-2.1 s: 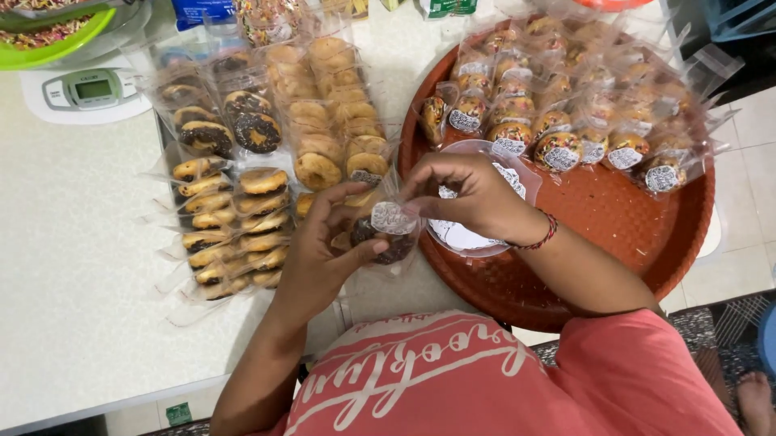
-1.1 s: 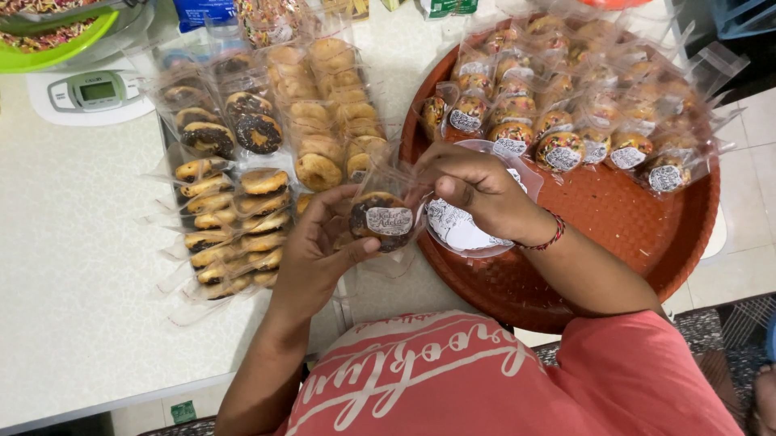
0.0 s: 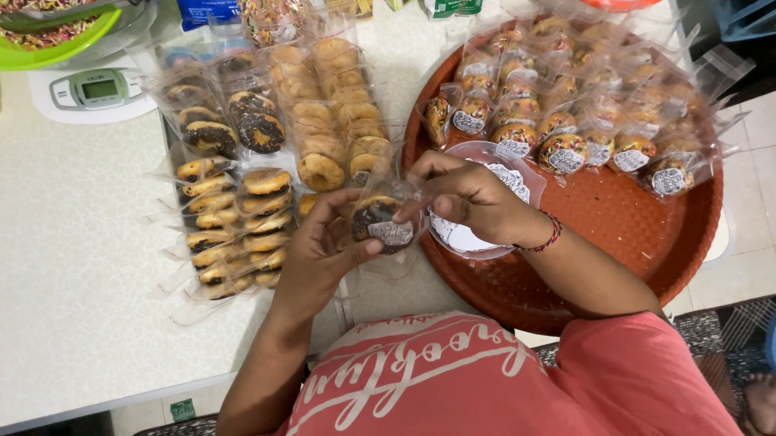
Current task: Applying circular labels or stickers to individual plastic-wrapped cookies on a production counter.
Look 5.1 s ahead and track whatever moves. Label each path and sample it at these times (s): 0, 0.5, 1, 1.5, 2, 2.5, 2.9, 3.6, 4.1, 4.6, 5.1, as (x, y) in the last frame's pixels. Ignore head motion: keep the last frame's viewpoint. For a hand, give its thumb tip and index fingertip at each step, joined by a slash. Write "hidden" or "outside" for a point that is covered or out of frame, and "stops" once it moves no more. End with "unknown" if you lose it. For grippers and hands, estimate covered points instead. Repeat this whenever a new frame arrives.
bagged chocolate-topped donut: (383, 223) (225, 138) (255, 159) (271, 163) (267, 163) (263, 163) stops
bagged plain donut: (321, 172) (321, 172) (321, 172) (321, 172) (321, 172) (326, 177) (316, 163) (280, 269) (251, 274) (256, 273) (231, 282)
bagged plain donut: (370, 170) (370, 170) (370, 170) (370, 170) (370, 170) (370, 170) (370, 170) (370, 170) (359, 187) stops
white printed label: (390, 233) (233, 153) hidden hidden hidden hidden hidden hidden hidden hidden hidden
left hand: (382, 244)/(363, 191) (213, 164)/(189, 133) (222, 187)/(241, 154) (297, 182)/(292, 147) (304, 172)/(288, 146) (301, 173)/(295, 166) (292, 166)/(287, 150) (225, 245)/(218, 244) (221, 276)/(191, 264) (260, 277)/(223, 247) (235, 287)/(202, 258)
right hand: (432, 199)/(409, 217) (494, 181)/(453, 177) (482, 186)/(458, 186) (471, 207)/(467, 190) (469, 220)/(463, 192) (470, 231)/(468, 208) (474, 240)/(469, 208) (395, 173)/(399, 126) (378, 228)/(381, 218) (359, 226)/(339, 195) (332, 198)/(338, 196)

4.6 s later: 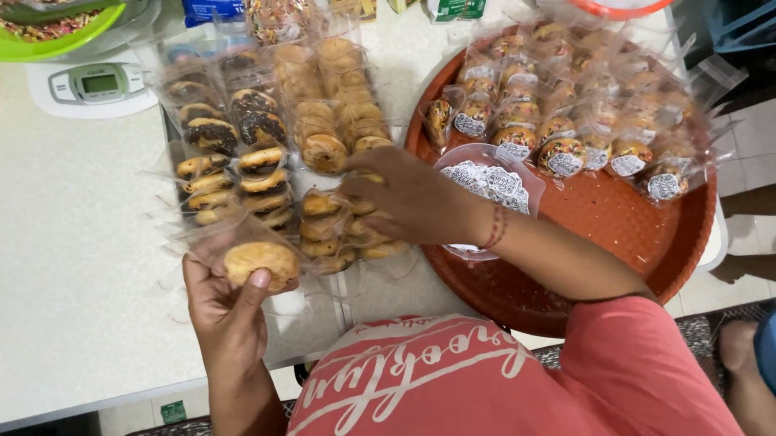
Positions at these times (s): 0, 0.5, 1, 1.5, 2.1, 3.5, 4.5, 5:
bagged plain donut: (261, 266) (238, 274) (261, 270) (279, 261) (332, 244) (380, 244) (382, 246) (288, 151)
white printed label: hidden hidden hidden hidden (485, 119) (403, 232) (391, 255) (301, 164)
left hand: (263, 272)/(225, 242) (238, 282)/(204, 252) (277, 283)/(250, 249) (298, 276)/(273, 239) (343, 271)/(318, 209) (385, 262)/(377, 207) (388, 258)/(386, 211) (290, 164)/(283, 123)
right hand: (361, 224)/(342, 191) (334, 195)/(341, 193) (432, 177)/(430, 172) (460, 190)/(459, 166) (499, 117)/(502, 100) (420, 207)/(406, 207) (413, 245)/(393, 196) (479, 162)/(481, 127)

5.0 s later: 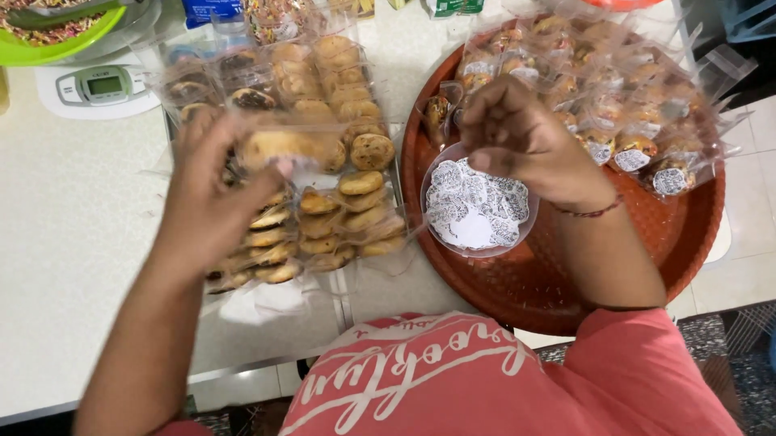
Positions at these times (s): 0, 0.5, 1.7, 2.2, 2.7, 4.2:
bagged plain donut: (281, 150) (320, 172) (319, 185) stops
bagged plain donut: (327, 154) (327, 154) (327, 154) (331, 153) (295, 128) (392, 200)
white printed label: hidden hidden hidden hidden (455, 214) (400, 197)
left hand: (283, 163)/(276, 123) (308, 182)/(307, 165) (313, 162)/(299, 154) (318, 167)/(309, 143) (290, 149)/(271, 114) (392, 213)/(383, 174)
right hand: (471, 159)/(473, 124) (500, 180)/(491, 167) (455, 228)/(456, 196) (448, 226)/(451, 198) (456, 221)/(452, 204) (461, 146)/(433, 179)

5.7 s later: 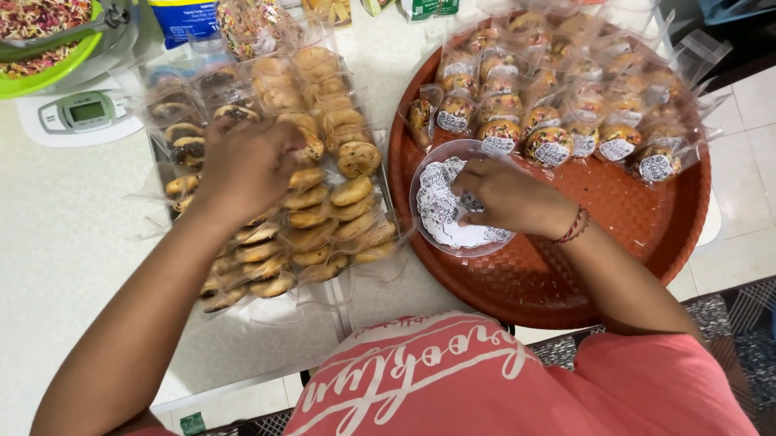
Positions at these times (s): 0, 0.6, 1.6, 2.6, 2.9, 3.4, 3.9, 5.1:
bagged plain donut: (358, 159) (361, 159) (309, 175) (356, 217) (345, 211) (340, 206) (336, 166) (341, 188)
white printed label: hidden hidden hidden (364, 203) (353, 199) (342, 200) (339, 176) hidden
left hand: (295, 161)/(299, 151) (351, 173)/(338, 155) (285, 147)/(278, 141) (342, 231)/(328, 164) (339, 221)/(322, 161) (333, 215)/(318, 162) (335, 180)/(325, 146) (331, 165)/(312, 180)
right hand: (461, 226)/(457, 192) (452, 226)/(451, 199) (455, 188)/(454, 173) (367, 187)/(362, 178) (381, 145)/(365, 170) (386, 151)/(351, 166) (350, 190)/(336, 95) (374, 195)/(338, 181)

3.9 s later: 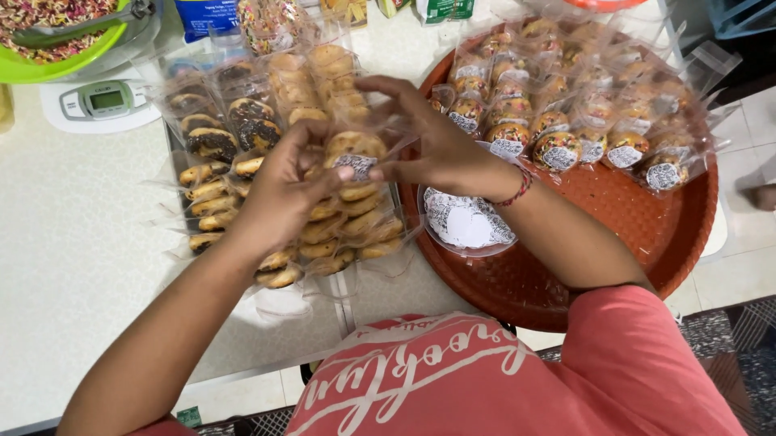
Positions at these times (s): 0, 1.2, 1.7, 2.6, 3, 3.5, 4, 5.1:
bagged plain donut: (355, 155) (356, 181) stops
bagged plain donut: (363, 136) (363, 136) (360, 144) (336, 159) (333, 226) (373, 238) (373, 230) (357, 204)
white printed label: hidden hidden hidden (460, 171) (482, 166) (423, 166) (401, 206) (359, 190)
left hand: (350, 172)/(342, 139) (346, 159)/(324, 175) (345, 155)/(337, 130) (325, 171)/(306, 121) (324, 229)/(305, 184) (365, 252)/(347, 195) (367, 247)/(347, 193) (349, 223)/(320, 177)
right hand: (367, 180)/(356, 88) (386, 190)/(351, 175) (455, 192)/(444, 181) (455, 180)/(455, 169) (482, 173)/(470, 165) (435, 157)/(412, 144) (414, 192)/(403, 174) (419, 154)/(379, 161)

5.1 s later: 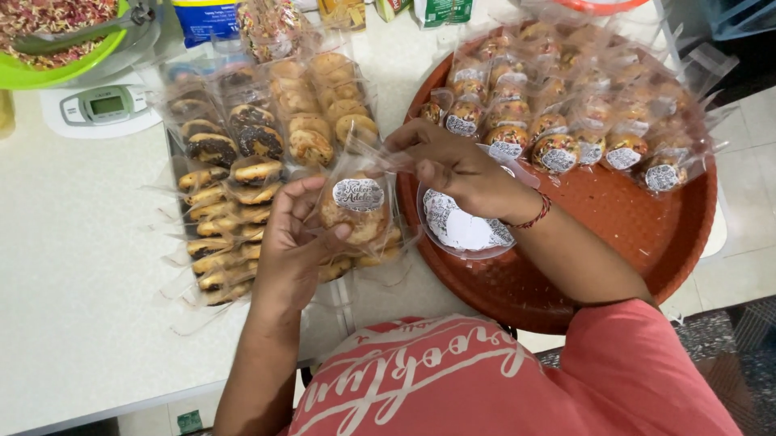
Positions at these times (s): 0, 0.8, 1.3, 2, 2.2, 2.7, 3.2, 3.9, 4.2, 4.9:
bagged plain donut: (355, 210) (349, 203) (358, 135) (355, 169) (349, 170) (355, 162) stops
bagged plain donut: (355, 131) (355, 131) (355, 131) (355, 131) (355, 131) (346, 119) (362, 233) (333, 217) (337, 218) (353, 221)
white printed label: (358, 195) (349, 211) hidden hidden hidden hidden hidden hidden hidden hidden
left hand: (348, 228)/(319, 182) (345, 220)/(313, 177) (283, 210)/(240, 185) (265, 248)/(256, 234) (264, 252)/(256, 238) (275, 254)/(254, 244) (377, 248)/(366, 227) (336, 230)/(326, 205) (338, 232)/(327, 204) (350, 236)/(341, 208)
right hand: (417, 159)/(377, 166) (393, 193)/(367, 120) (375, 151)/(358, 121) (379, 171)/(374, 174) (383, 177)/(360, 175) (362, 114)/(362, 114) (402, 174)/(392, 160) (443, 189)/(444, 174) (448, 186)/(449, 176) (469, 176)/(458, 163)

